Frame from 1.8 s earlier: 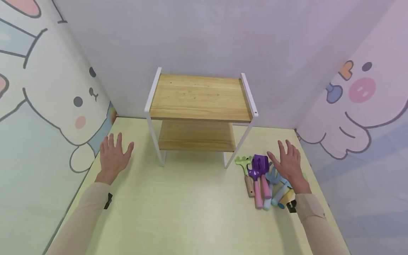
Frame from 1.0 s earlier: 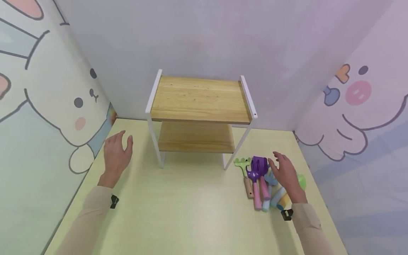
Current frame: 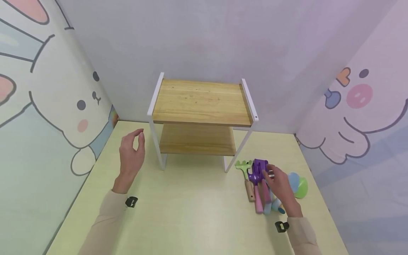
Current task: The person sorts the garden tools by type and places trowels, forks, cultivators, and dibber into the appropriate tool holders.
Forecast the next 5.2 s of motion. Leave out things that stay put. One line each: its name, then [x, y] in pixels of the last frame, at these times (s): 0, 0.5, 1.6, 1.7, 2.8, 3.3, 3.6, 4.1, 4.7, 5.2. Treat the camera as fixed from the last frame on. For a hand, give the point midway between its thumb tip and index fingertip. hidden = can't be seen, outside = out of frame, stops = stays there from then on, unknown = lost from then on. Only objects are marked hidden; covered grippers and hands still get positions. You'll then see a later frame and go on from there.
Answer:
green toy rake with wooden handle: [247, 180] [247, 180] [247, 180] [246, 179] [246, 179] [250, 177] [254, 176] [257, 174] [259, 172] [261, 171]
left hand: [139, 133] [145, 131] [152, 132] stops
right hand: [267, 171] [258, 177] [248, 187] [247, 188] [249, 187] [252, 185] [255, 184] [258, 182] [261, 183] [264, 181]

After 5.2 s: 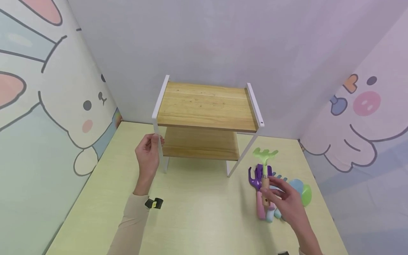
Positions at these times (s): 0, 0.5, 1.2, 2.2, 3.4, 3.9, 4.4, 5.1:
green toy rake with wooden handle: [265, 176] [269, 176] [262, 171] [245, 147] [225, 121] [217, 112] [208, 106] [195, 101]
right hand: [267, 187] [271, 187] [265, 184] [250, 160] [230, 132] [221, 121] [211, 112] [195, 106]

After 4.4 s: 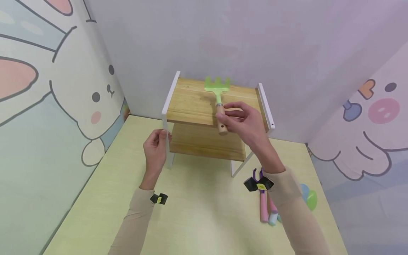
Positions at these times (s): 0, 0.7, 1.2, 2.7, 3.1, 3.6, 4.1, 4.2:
green toy rake with wooden handle: [219, 104] [205, 99] [200, 98] [193, 94] stops
right hand: [221, 111] [205, 104] [199, 101] [198, 101] [207, 107] [218, 119] [225, 131] [226, 133]

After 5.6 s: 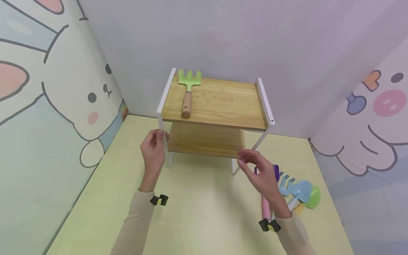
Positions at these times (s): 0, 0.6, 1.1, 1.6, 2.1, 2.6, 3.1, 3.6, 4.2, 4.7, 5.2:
purple cultivator with pink handle: [265, 198] [265, 198] [265, 198] [265, 198] [265, 198] [265, 198] [262, 188] [260, 188] [261, 186] [263, 184] [263, 182]
right hand: [241, 160] [250, 172] [257, 179] [264, 186] [268, 193] [268, 195] [264, 199] [262, 201] [262, 199] [264, 198] [266, 197]

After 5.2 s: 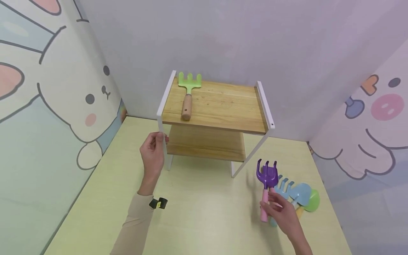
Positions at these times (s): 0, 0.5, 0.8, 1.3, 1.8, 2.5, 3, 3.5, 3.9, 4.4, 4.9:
purple cultivator with pink handle: [266, 188] [269, 187] [270, 187] [272, 185] [272, 180] [266, 164] [257, 155] [250, 143] [244, 134] [239, 122] [232, 111]
right hand: [266, 200] [268, 199] [269, 199] [272, 198] [271, 194] [267, 183] [260, 174] [254, 160] [248, 150] [242, 136] [233, 122]

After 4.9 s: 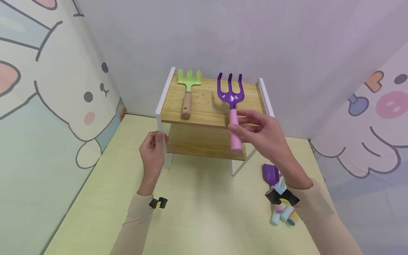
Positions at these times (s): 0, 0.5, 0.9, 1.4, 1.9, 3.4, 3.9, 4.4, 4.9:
purple cultivator with pink handle: [233, 109] [227, 104] [224, 103] [221, 99] [218, 95] stops
right hand: [234, 121] [228, 113] [224, 112] [221, 105] [218, 102] [237, 119] [244, 132] [249, 143] [253, 156]

